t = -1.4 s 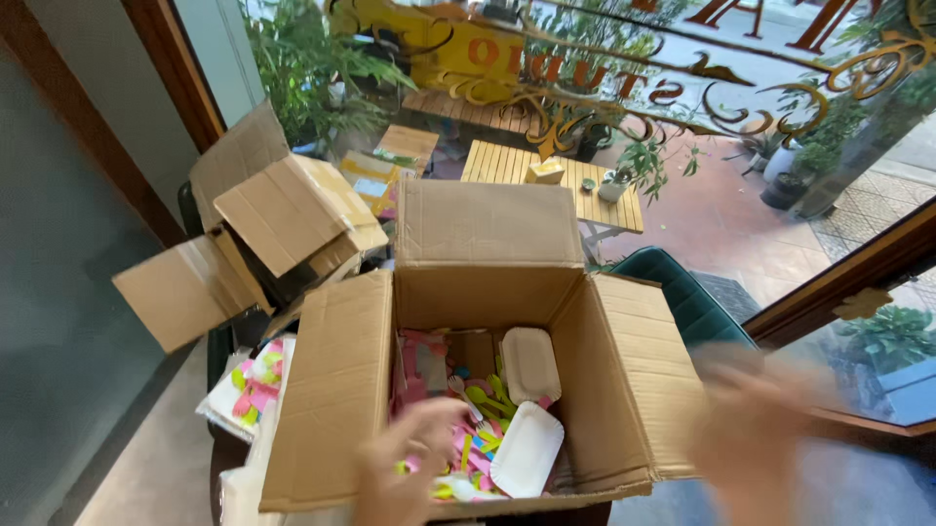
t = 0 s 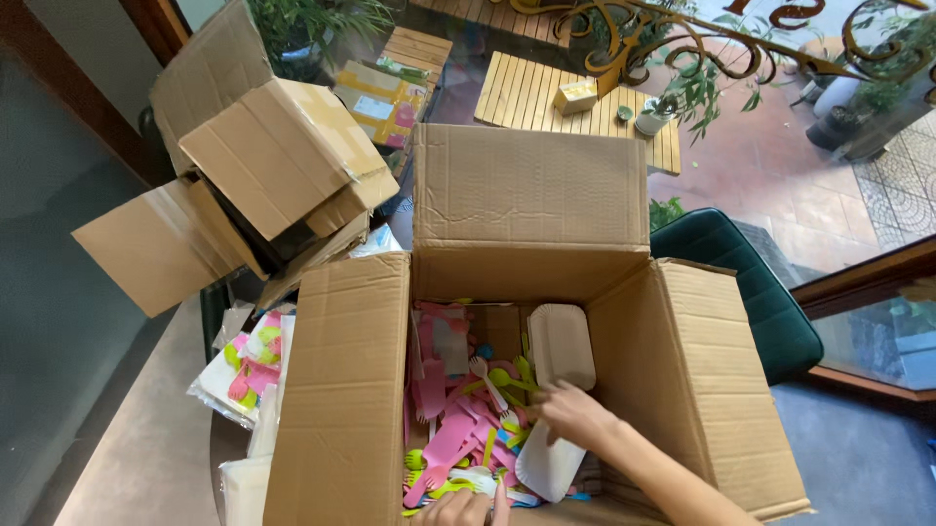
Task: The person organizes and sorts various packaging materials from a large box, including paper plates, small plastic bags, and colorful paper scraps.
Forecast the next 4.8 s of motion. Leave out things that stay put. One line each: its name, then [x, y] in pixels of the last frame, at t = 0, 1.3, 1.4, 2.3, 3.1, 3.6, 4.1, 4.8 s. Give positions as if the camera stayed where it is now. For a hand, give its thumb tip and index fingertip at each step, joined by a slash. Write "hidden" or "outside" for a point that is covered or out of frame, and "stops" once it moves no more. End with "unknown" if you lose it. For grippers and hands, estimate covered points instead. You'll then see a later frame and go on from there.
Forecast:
stack of white paper plates: [550, 459] outside outside outside outside outside outside outside
left hand: [499, 483]/[484, 504] [528, 451]/[504, 390] [532, 462]/[503, 391] [522, 479]/[476, 407] [516, 468]/[483, 404] [523, 481]/[482, 409] [518, 479]/[482, 408] [507, 468]/[492, 410]
right hand: [546, 449]/[526, 419] [513, 473]/[499, 413] [511, 469]/[508, 406] [518, 477]/[507, 441] [526, 478]/[509, 456] [513, 497]/[517, 428] [512, 488]/[512, 433] [544, 464]/[540, 418]

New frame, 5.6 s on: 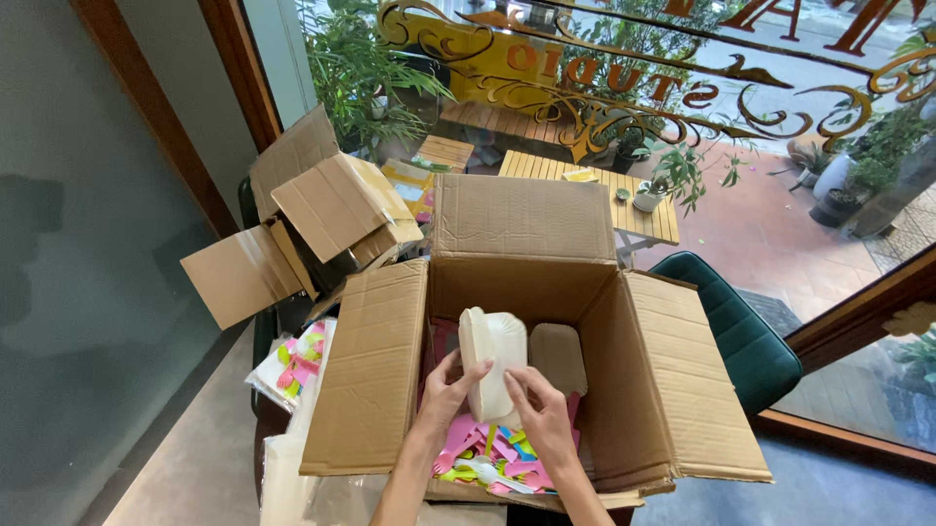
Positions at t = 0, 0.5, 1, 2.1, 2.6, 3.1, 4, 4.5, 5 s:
stack of white paper plates: [494, 364] [490, 366] [490, 364] [491, 365] [493, 366] [491, 365] [459, 373] [463, 368] [457, 364]
left hand: [487, 363]/[469, 345] [489, 364]/[480, 349] [488, 363]/[472, 348] [488, 363]/[477, 348] [492, 365]/[487, 348] [488, 363]/[483, 347] [479, 354]/[470, 348] [462, 344]/[471, 349] [454, 341]/[465, 345]
right hand: [503, 382]/[495, 376] [485, 395]/[498, 347] [490, 390]/[501, 345] [489, 389]/[496, 357] [495, 386]/[496, 359] [487, 391]/[497, 358] [504, 360]/[500, 356] [544, 396]/[558, 358] [541, 390]/[556, 359]

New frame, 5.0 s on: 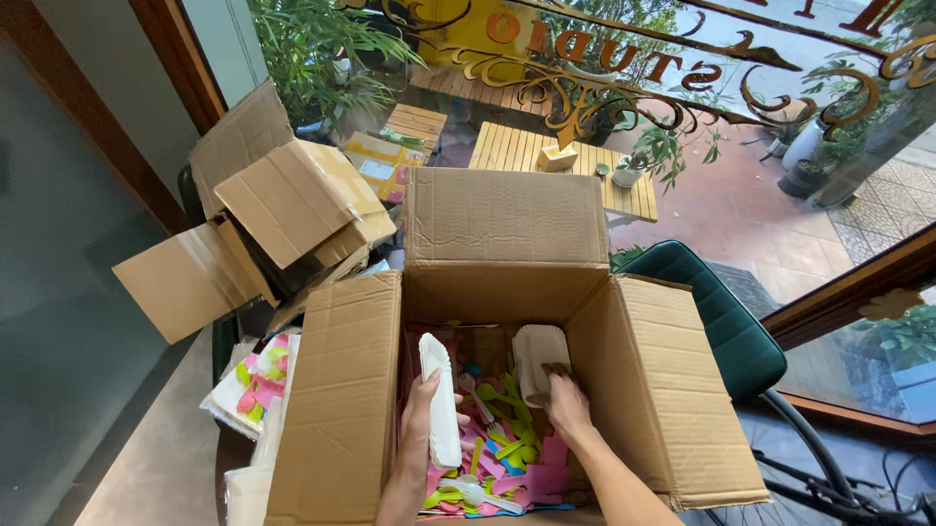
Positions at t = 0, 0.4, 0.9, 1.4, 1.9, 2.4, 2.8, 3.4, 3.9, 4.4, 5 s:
stack of white paper plates: [440, 400] [439, 408] [431, 414] [456, 438] [467, 419] [467, 404] [466, 416] [491, 440] outside [578, 467] [630, 408]
single white paper plate: [541, 362] [544, 363] [489, 370] hidden hidden hidden hidden hidden hidden hidden hidden
left hand: [436, 379]/[447, 374] [433, 381]/[450, 376] [443, 378]/[437, 362] [462, 390]/[453, 373] [470, 388]/[460, 368] [465, 382]/[462, 368] [468, 386]/[459, 369] [474, 390]/[474, 389] [525, 472]/[530, 435] [467, 404]/[466, 417] [472, 429]/[447, 408]
right hand: [528, 397]/[542, 363] [538, 393]/[551, 391] [535, 370]/[533, 357] [496, 386]/[482, 416] [534, 406]/[546, 364] [551, 395]/[545, 372] [550, 380]/[552, 381] [470, 478]/[468, 454] [527, 422]/[517, 417] [597, 411]/[577, 410] [623, 410]/[606, 409]

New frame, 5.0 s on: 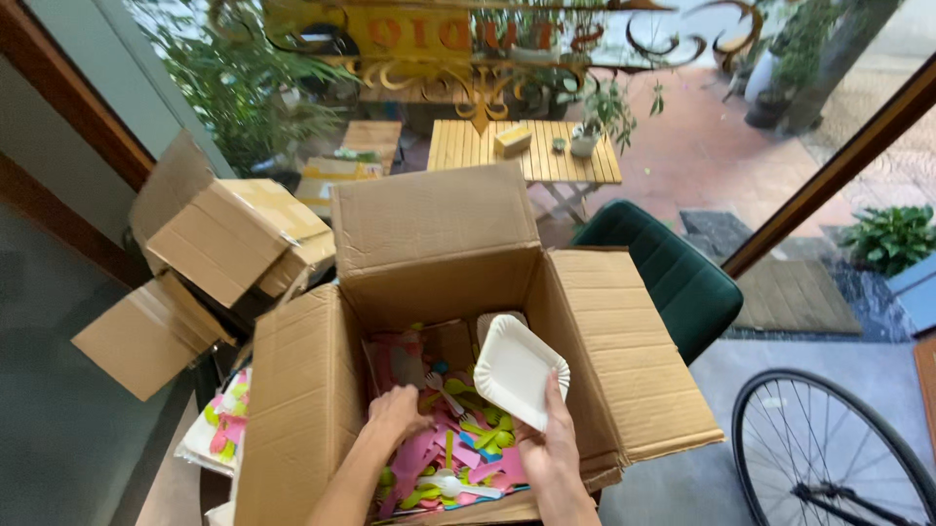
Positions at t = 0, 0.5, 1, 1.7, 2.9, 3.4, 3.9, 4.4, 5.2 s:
stack of white paper plates: [519, 371] [519, 344] [513, 350] [449, 472] stops
small translucent plastic bag: [396, 359] [396, 359] [405, 365] [440, 370] [434, 414] [422, 411] [435, 408] [432, 410] [425, 432]
left hand: [436, 422]/[411, 407] [423, 409]/[405, 415] [391, 386]/[397, 375] [413, 369]/[392, 331] [427, 401]/[432, 402] [439, 411]/[428, 389] [428, 411]/[435, 399] [436, 409]/[439, 405] [427, 401]/[425, 412]
right hand: [552, 374]/[545, 376] [548, 370]/[537, 376] [544, 372]/[538, 375] [462, 424]/[472, 406] [475, 367]/[475, 361] [454, 383]/[452, 383] [455, 393]/[451, 405] [458, 397]/[455, 408] [477, 373]/[479, 362]

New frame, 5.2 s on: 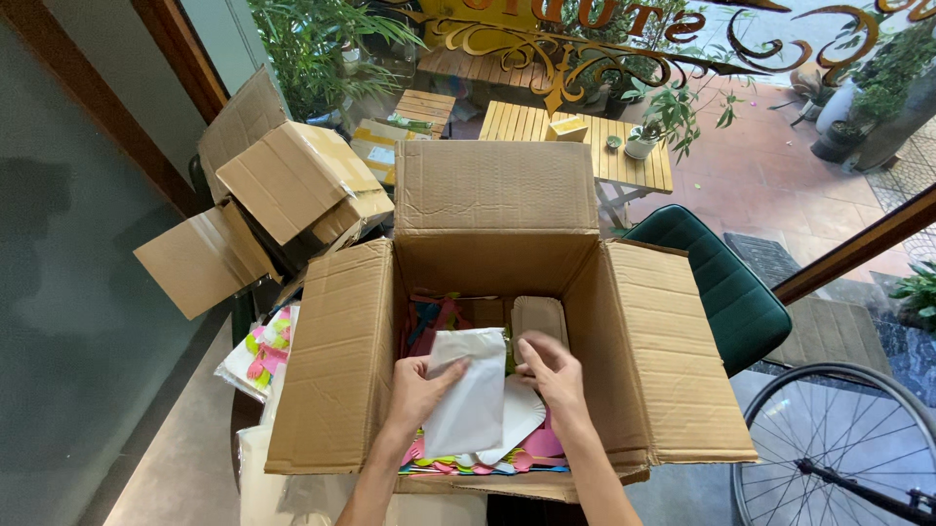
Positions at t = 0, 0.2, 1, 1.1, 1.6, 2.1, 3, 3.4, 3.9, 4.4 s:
small translucent plastic bag: [465, 390] [465, 391] [469, 409] [469, 407] [470, 407] [470, 404] [486, 404] [473, 385] [478, 391] [478, 394]
left hand: [468, 363]/[463, 373] [467, 363]/[463, 367] [486, 385]/[463, 402] [487, 378]/[468, 399] [492, 380]/[462, 400] [488, 377]/[467, 403] [492, 378]/[449, 398] [471, 360]/[447, 390] [458, 370]/[469, 360] [485, 392]/[477, 383]
right hand: [521, 344]/[522, 336] [513, 344]/[513, 329] [471, 375]/[467, 365] [469, 372]/[467, 362] [475, 364]/[476, 368] [476, 360]/[473, 364] [521, 333]/[511, 331] [542, 327]/[517, 327] [515, 344]/[508, 343] [515, 346]/[511, 345]

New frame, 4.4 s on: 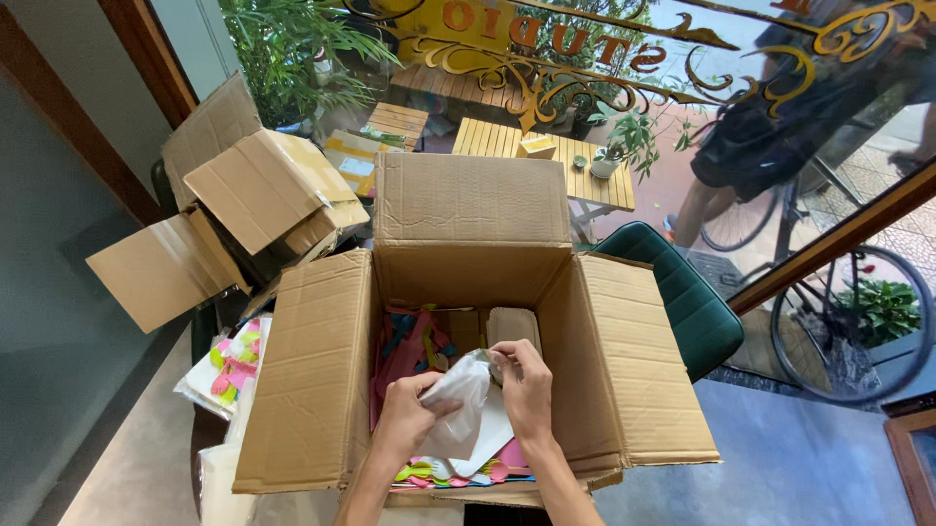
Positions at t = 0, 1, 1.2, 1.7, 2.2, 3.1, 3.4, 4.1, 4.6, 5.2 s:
small translucent plastic bag: [458, 405] [442, 386] [444, 388] [452, 394] [481, 420] [463, 432] [451, 427] [445, 419] [441, 437] [443, 437]
left hand: [464, 403]/[456, 394] [448, 373]/[432, 393] [449, 376]/[427, 400] [457, 383]/[449, 393] [486, 421]/[478, 373] [461, 385]/[463, 397] [456, 385]/[455, 392] [453, 381]/[457, 386] [447, 375]/[453, 387] [455, 379]/[462, 398]
right hand: [494, 356]/[491, 355] [464, 373]/[476, 349] [483, 358]/[483, 355] [495, 358]/[487, 355] [507, 376]/[524, 384] [465, 396]/[476, 398] [460, 421]/[457, 375] [460, 425]/[453, 374] [459, 423]/[455, 386] [462, 417]/[463, 393]

